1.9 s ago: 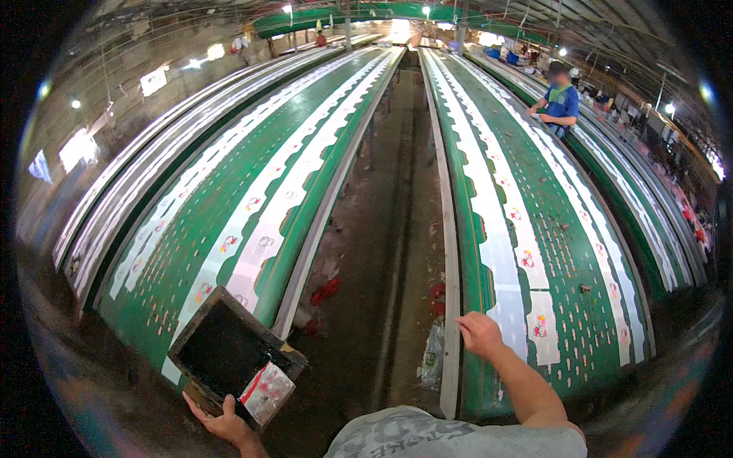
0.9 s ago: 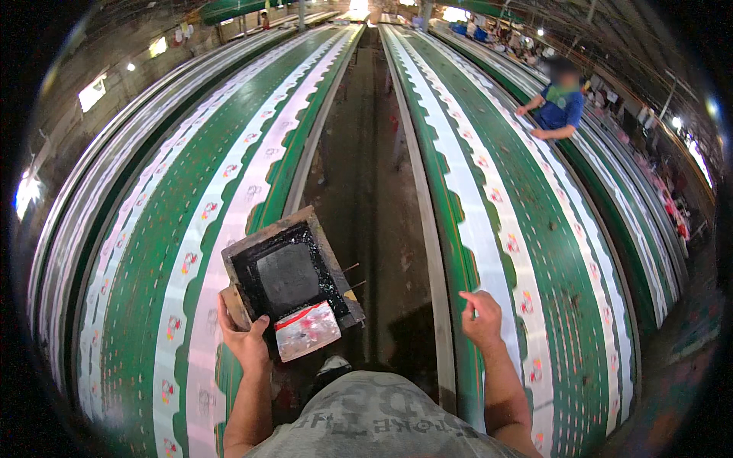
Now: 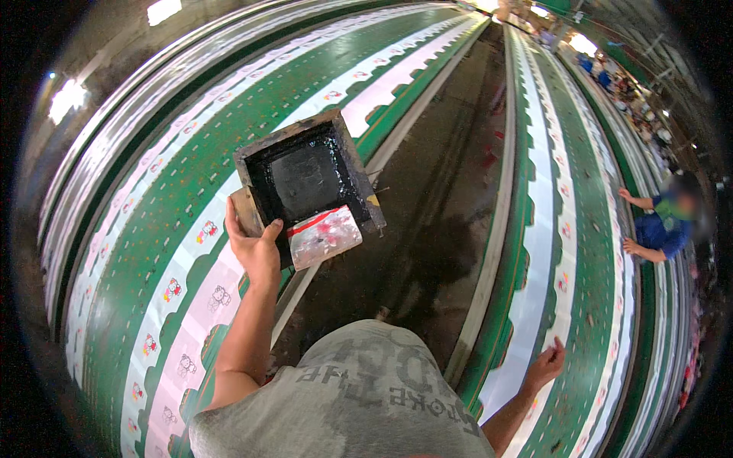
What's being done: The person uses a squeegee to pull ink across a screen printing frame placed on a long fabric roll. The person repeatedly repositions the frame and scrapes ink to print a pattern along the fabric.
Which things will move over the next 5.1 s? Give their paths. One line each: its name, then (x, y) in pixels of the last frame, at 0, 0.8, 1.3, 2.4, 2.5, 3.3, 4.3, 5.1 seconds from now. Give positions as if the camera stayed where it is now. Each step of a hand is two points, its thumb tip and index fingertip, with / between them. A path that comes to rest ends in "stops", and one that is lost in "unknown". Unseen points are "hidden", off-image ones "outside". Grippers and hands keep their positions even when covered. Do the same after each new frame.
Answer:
wooden screen printing frame: (307, 187) (298, 145) (346, 135) (351, 135) (353, 135) (355, 138) (354, 122) (380, 105)
metal squeegee with red blade: (324, 236) (325, 163) (372, 148) (372, 133) (373, 133) (336, 121) (378, 126) (401, 106)
left hand: (276, 222)/(229, 198) (296, 167)/(257, 172) (346, 152)/(313, 153) (354, 151)/(321, 154) (354, 152)/(322, 153) (343, 156)/(320, 158) (357, 141)/(328, 136) (380, 120)/(354, 117)
right hand: (553, 347)/(556, 338) (458, 148)/(452, 144) (416, 127)/(415, 123) (381, 130)/(371, 130) (382, 131)/(371, 131) (346, 116)/(334, 121) (391, 123)/(382, 119) (407, 104)/(400, 105)

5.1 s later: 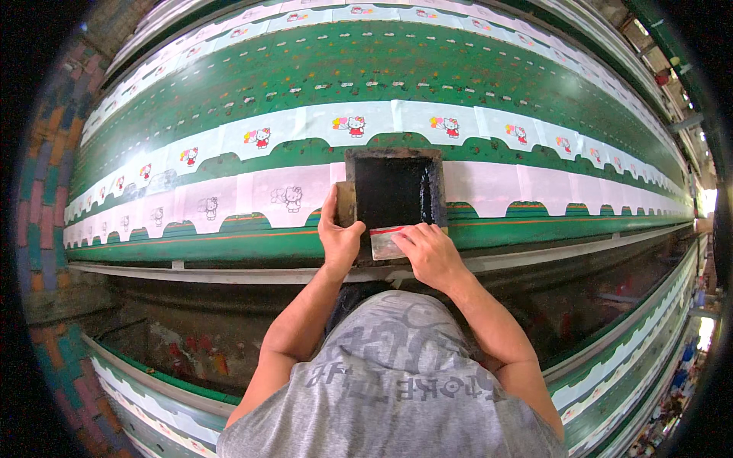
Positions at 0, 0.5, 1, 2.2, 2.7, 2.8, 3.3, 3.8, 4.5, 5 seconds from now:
wooden screen printing frame: (395, 203) (395, 205) (396, 203) (481, 201) (486, 206) (486, 207) (487, 202) (528, 198) (547, 203) (551, 206)
metal squeegee with red blade: (396, 242) (397, 172) (397, 242) (493, 235) (487, 171) (488, 177) (494, 238) (537, 234) (558, 230) (552, 180)
left hand: (357, 223)/(333, 185) (361, 213)/(341, 185) (364, 216)/(341, 186) (451, 218)/(431, 183) (453, 211)/(435, 183) (454, 211)/(435, 184) (458, 216)/(438, 183) (504, 217)/(490, 184) (528, 219)/(514, 187) (531, 214)/(516, 189)
right hand: (410, 250)/(399, 239) (418, 176)/(396, 165) (411, 252)/(395, 239) (505, 242)/(495, 233) (500, 175)/(485, 166) (501, 183)/(486, 173) (503, 246)/(493, 234) (547, 244)/(545, 232) (568, 232)/(561, 227) (562, 183)/(551, 174)

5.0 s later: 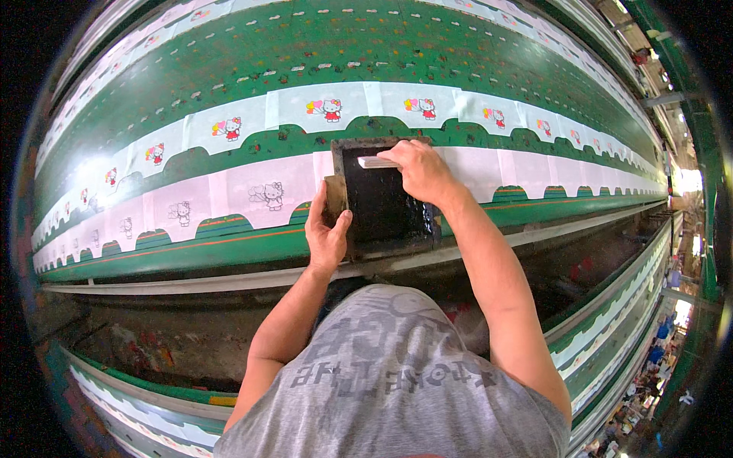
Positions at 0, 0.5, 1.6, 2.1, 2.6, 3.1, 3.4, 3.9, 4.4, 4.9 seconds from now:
wooden screen printing frame: (385, 197) (385, 192) (470, 186) (475, 186) (475, 188) (485, 181) (519, 182) (527, 184) stops
metal squeegee with red blade: (385, 161) (388, 235) (484, 224) (477, 161) (481, 207) (492, 222) (527, 217) (537, 214) (533, 159) (539, 213)
left hand: (348, 212)/(324, 182) (348, 212)/(321, 180) (440, 203)/(421, 167) (441, 194)/(422, 167) (446, 198)/(426, 170) (457, 204)/(441, 168) (494, 201)/(484, 170) (508, 199)/(497, 168) (510, 191)/(497, 166) (513, 195)/(497, 170)
right hand: (404, 163)/(381, 153) (405, 245)/(386, 232) (492, 232)/(485, 224) (490, 162)/(477, 157) (495, 214)/(479, 204) (505, 231)/(500, 219) (537, 225)/(533, 215) (544, 220)/(537, 213) (542, 163)/(531, 154) (547, 219)/(538, 210)

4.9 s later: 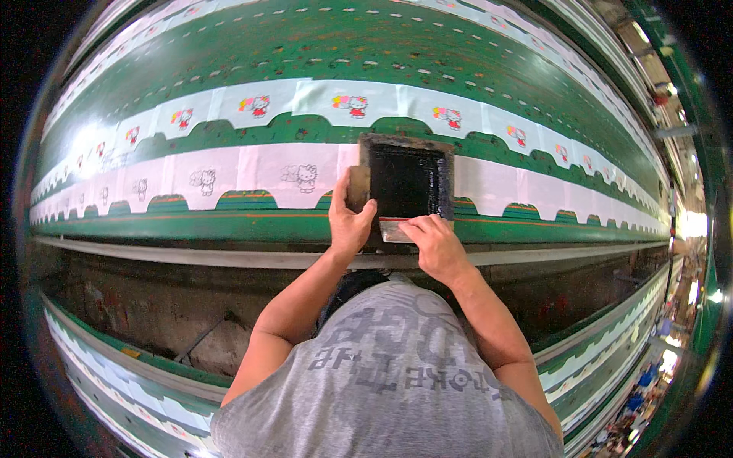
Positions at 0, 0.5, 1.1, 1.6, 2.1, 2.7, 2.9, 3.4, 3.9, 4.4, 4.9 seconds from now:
wooden screen printing frame: (405, 189) (462, 190) (504, 201) (500, 200) (499, 199) (538, 199) (553, 203) (560, 208) (562, 211) (569, 221) (569, 221)
metal squeegee with red blade: (405, 230) (460, 234) (512, 235) (505, 171) (506, 221) (538, 234) (556, 235) (573, 235) (551, 233) (568, 247) (568, 247)
left hand: (370, 202)/(348, 170) (401, 209)/(385, 167) (452, 212)/(438, 175) (452, 204)/(438, 174) (458, 206)/(444, 176) (484, 210)/(476, 174) (506, 214)/(499, 182) (515, 217)/(509, 185) (509, 205)/(506, 174) (535, 168)/(517, 130) (621, 224)/(630, 204)
right hand: (420, 240)/(403, 226) (455, 245)/(453, 230) (500, 242)/(494, 232) (504, 175)/(495, 166) (503, 229)/(491, 219) (526, 241)/(523, 232) (546, 244)/(544, 235) (557, 243)/(555, 235) (528, 237)/(529, 234) (555, 298)/(561, 289) (550, 332)/(551, 331)

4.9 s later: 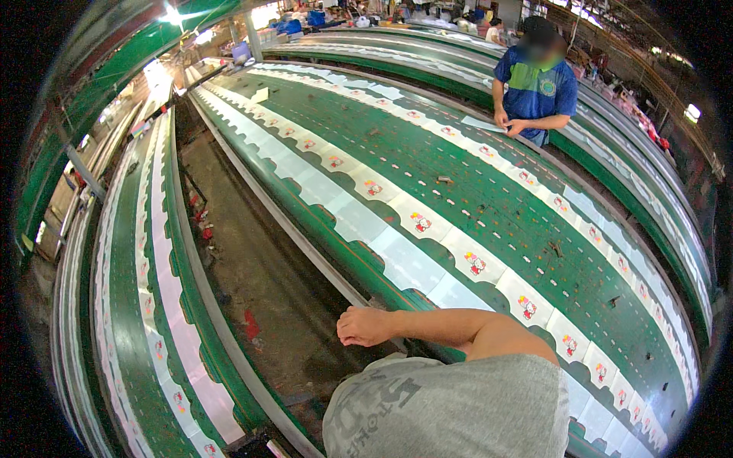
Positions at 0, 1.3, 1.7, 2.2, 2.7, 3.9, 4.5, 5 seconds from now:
wooden screen printing frame: (254, 448) (254, 448) (254, 448) (254, 448) outside outside (211, 398) (213, 396)
metal squeegee with red blade: (278, 450) (278, 450) (278, 450) (283, 457) (277, 456) (280, 452) (230, 389) (225, 387)
left hand: (207, 457)/outside (227, 443)/(221, 436) outside outside outside outside (249, 415)/(240, 439) (249, 412)/(241, 435)
right hand: (348, 347)/(345, 343) (300, 405)/(297, 398) (283, 437)/(277, 434) (299, 444)/(291, 457) (272, 442)/(276, 451) (279, 435)/(278, 444) (232, 370)/(230, 381) (222, 375)/(227, 385)

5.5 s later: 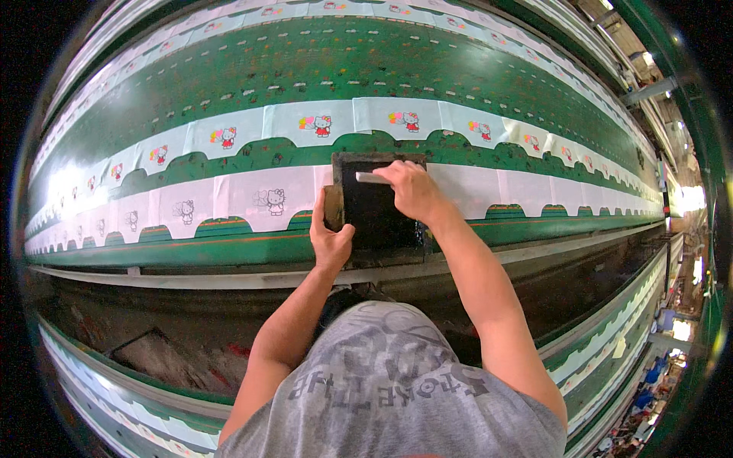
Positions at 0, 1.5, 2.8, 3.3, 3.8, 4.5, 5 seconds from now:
wooden screen printing frame: (383, 208) (487, 209) (499, 203) (548, 207) (552, 208) (545, 205) (562, 205)
metal squeegee with red blade: (380, 177) (480, 239) (486, 236) (541, 234) (544, 230) (540, 214) (551, 231)
left hand: (346, 225)/(324, 188) (434, 218)/(417, 182) (441, 216)/(425, 182) (499, 216)/(489, 187) (507, 216)/(497, 187) (511, 213)/(498, 190) (512, 217)/(505, 186)
right hand: (398, 185)/(379, 175) (485, 244)/(477, 236) (487, 247)/(482, 235) (542, 244)/(538, 234) (544, 233)/(537, 227) (545, 219)/(534, 210) (547, 240)/(546, 231)

